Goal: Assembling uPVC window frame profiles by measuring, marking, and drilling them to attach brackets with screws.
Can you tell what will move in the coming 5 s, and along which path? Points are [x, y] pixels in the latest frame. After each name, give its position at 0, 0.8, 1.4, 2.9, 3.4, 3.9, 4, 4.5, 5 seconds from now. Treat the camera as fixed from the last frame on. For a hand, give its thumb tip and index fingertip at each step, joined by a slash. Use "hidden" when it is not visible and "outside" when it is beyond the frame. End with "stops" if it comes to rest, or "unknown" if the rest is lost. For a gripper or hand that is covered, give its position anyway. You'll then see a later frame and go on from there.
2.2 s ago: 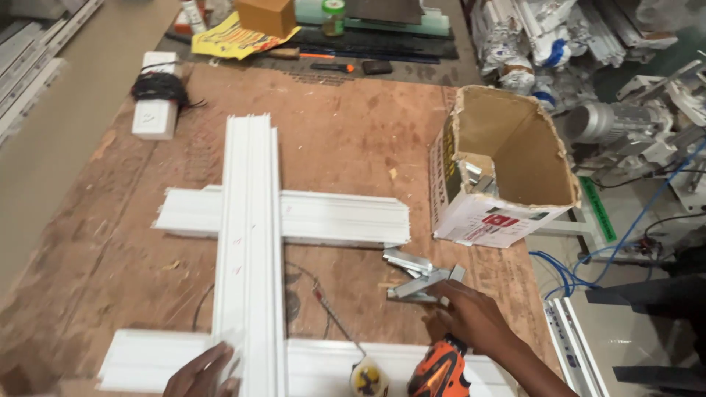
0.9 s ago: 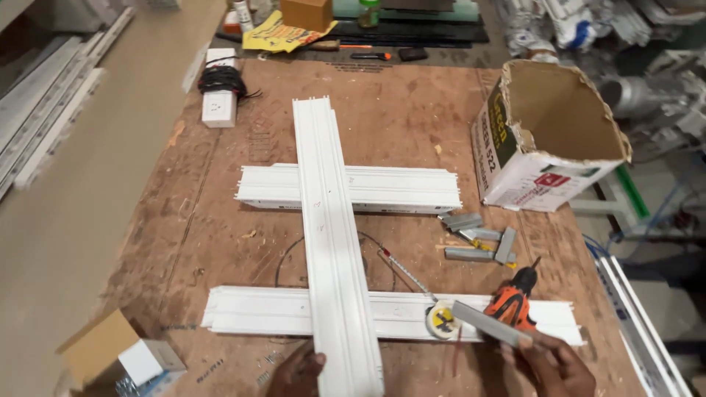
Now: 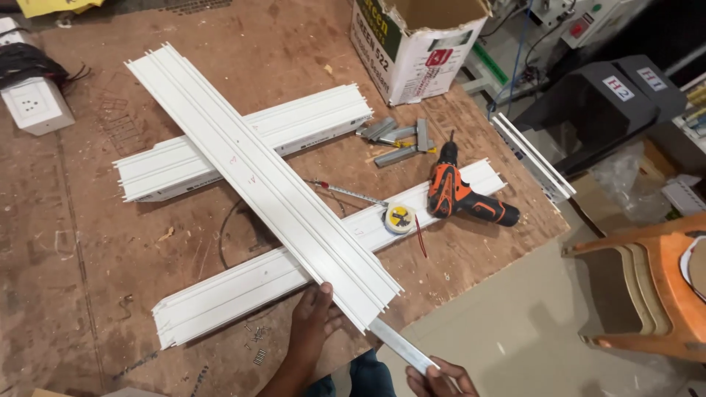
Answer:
grey metal bracket: [406, 350] [384, 326] hidden hidden hidden hidden hidden hidden hidden
tape measure: [399, 218] [399, 218] [399, 218] [399, 218] [398, 219] [428, 315] [430, 329] [415, 328] [406, 328]
left hand: [325, 284]/[336, 289] [328, 279]/[338, 284] [333, 279]/[331, 282] [325, 288]/[332, 289] [330, 318]/[334, 319] [396, 281]/[394, 271] [398, 277]/[405, 285] [401, 289]/[405, 290] [392, 289]/[396, 293]
right hand: [438, 369]/[437, 363] [404, 339]/[398, 329] [384, 318]/[384, 310] [433, 279]/[438, 272] [390, 228]/[396, 198] [434, 319]/[433, 287] [436, 332]/[428, 304] [422, 334]/[427, 304] [413, 328]/[409, 303]

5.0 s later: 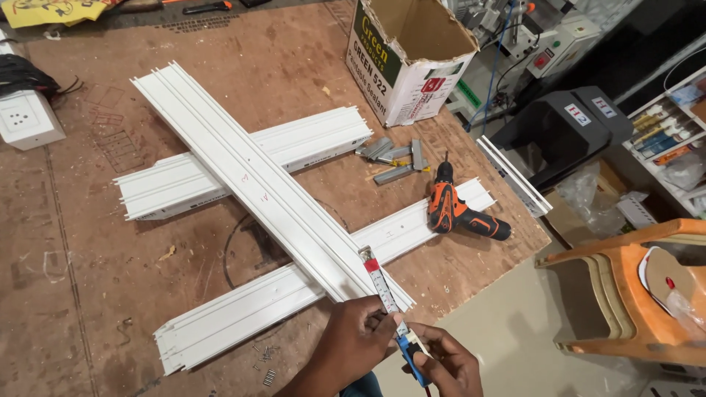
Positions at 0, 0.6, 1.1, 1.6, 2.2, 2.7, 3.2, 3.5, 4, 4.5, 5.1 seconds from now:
tape measure: [414, 354] [421, 370] outside outside outside [422, 371] [405, 351] [400, 346] [411, 354] [423, 364] [436, 376]
left hand: [401, 317]/[404, 320] [411, 334]/[407, 340] [340, 210]/[338, 201] [342, 217]/[342, 201] [340, 217]/[340, 202] [340, 217]/[339, 202] [337, 216]/[337, 202] [336, 215]/[335, 201] [336, 215]/[336, 201] [313, 297]/[314, 280] [282, 357]/[268, 347]
right hand: [418, 354]/[412, 328] [429, 363]/[421, 346] outside outside [445, 389]/[434, 377] [422, 358]/[432, 333] [403, 336]/[418, 313] [398, 332]/[414, 309] [412, 340]/[424, 316] unknown

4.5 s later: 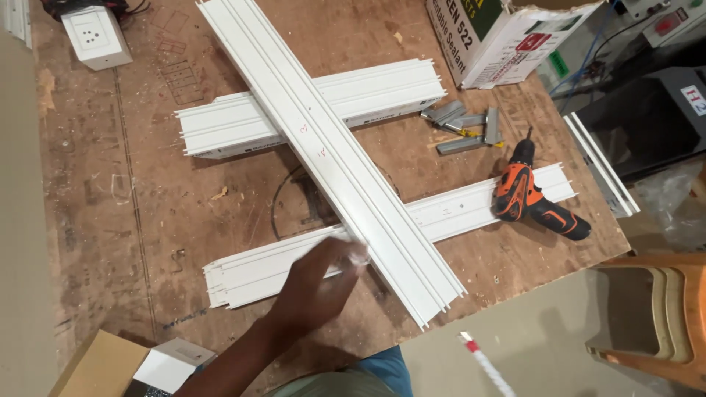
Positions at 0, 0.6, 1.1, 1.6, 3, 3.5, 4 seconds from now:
long white uPVC profile: [329, 152] [329, 152] [329, 152] [329, 152] [327, 156] [325, 161] [325, 166]
tape measure: [454, 354] [464, 367] [442, 350] [440, 346] [438, 342] [501, 297] [456, 222]
left hand: [358, 269]/[361, 252] [311, 319]/[299, 306] [306, 315]/[302, 309] [338, 318]/[337, 310] [368, 244]/[371, 210] [368, 249]/[374, 214] [368, 255]/[374, 219]

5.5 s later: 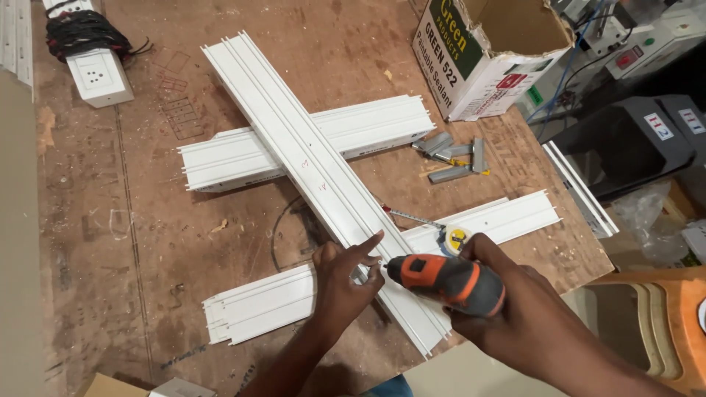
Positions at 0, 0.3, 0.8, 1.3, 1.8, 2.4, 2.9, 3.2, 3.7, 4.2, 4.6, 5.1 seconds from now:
orange and black cordless drill: [455, 282] [445, 268] [437, 245] [430, 236] [444, 233] [441, 243] [438, 241] [438, 238] [438, 237] [442, 238] [448, 237] [443, 247]
left hand: [375, 271]/[382, 235] [375, 271]/[383, 234] [375, 269]/[383, 232] [367, 251]/[373, 220] [440, 221]/[470, 203] [438, 229]/[462, 219] [426, 234]/[454, 210] [428, 234]/[452, 208] [428, 230]/[449, 209] [433, 232]/[453, 210] [439, 230]/[458, 207] [410, 245]/[412, 208]
right hand: [451, 318]/[464, 269] [437, 304]/[430, 246] [432, 281]/[414, 235] [423, 272]/[410, 233] [425, 274]/[429, 241] [422, 278]/[424, 245] [427, 274]/[418, 232] [426, 274]/[420, 234] [427, 273]/[423, 234] [430, 274]/[423, 234] [431, 273]/[428, 233] [439, 286]/[421, 239]

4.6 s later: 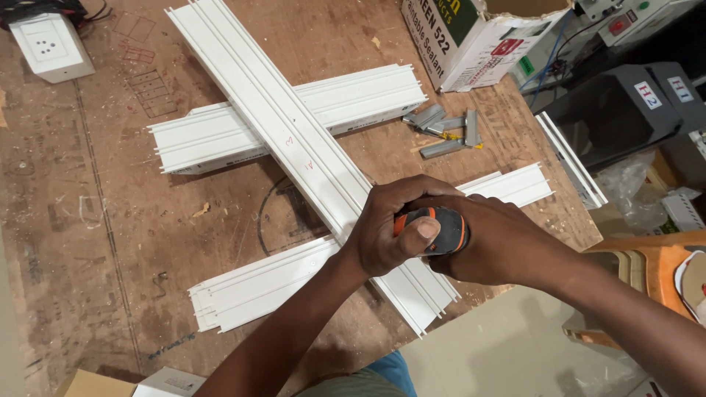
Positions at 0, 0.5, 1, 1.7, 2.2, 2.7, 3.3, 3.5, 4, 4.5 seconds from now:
orange and black cordless drill: [443, 232] [437, 242] [426, 259] [435, 256] [433, 253] [437, 255] [425, 214] [414, 213] [397, 203] [393, 194]
left hand: [434, 230]/[454, 199] [403, 246]/[404, 202] [332, 352]/[332, 333] [304, 348]/[293, 339] [303, 340]/[297, 335] [316, 317]/[319, 303] [339, 226]/[338, 215] [340, 225]/[338, 216] [323, 232]/[342, 218] [320, 231]/[339, 212]
right hand: [426, 271]/[421, 226] [434, 284]/[414, 233] [431, 303]/[409, 248] [439, 300]/[406, 261] [437, 298]/[411, 253] [447, 297]/[428, 249] [416, 257]/[406, 215] [406, 251]/[393, 206] [393, 239]/[387, 205] [390, 234]/[396, 210]

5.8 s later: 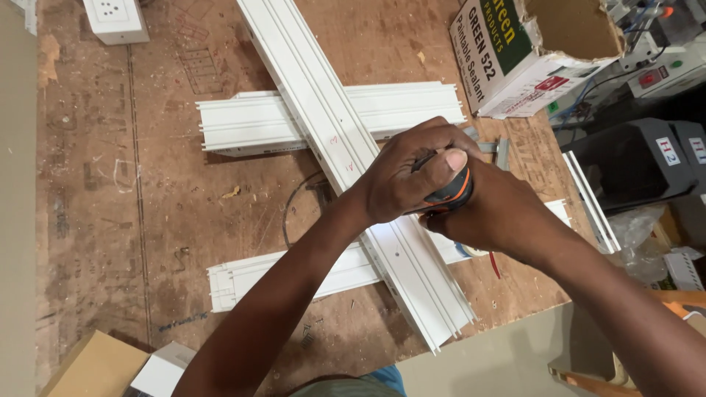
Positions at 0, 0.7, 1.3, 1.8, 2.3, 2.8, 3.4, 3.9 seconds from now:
orange and black cordless drill: [448, 185] [447, 187] [451, 187] [450, 186] [450, 185] [452, 186] [448, 180] [485, 205]
left hand: [454, 161]/[474, 161] [450, 164]/[472, 159] [452, 165]/[471, 159] [450, 163]/[468, 163] [449, 164]/[466, 160] [450, 169]/[466, 159] [444, 167]/[460, 153] [370, 252]/[351, 241]
right hand: [422, 225]/[434, 186] [427, 227]/[437, 191] [429, 227]/[441, 194] [431, 226]/[443, 191] [430, 225]/[443, 183] [432, 225]/[443, 194] [427, 223]/[436, 179] [469, 249]/[460, 193]

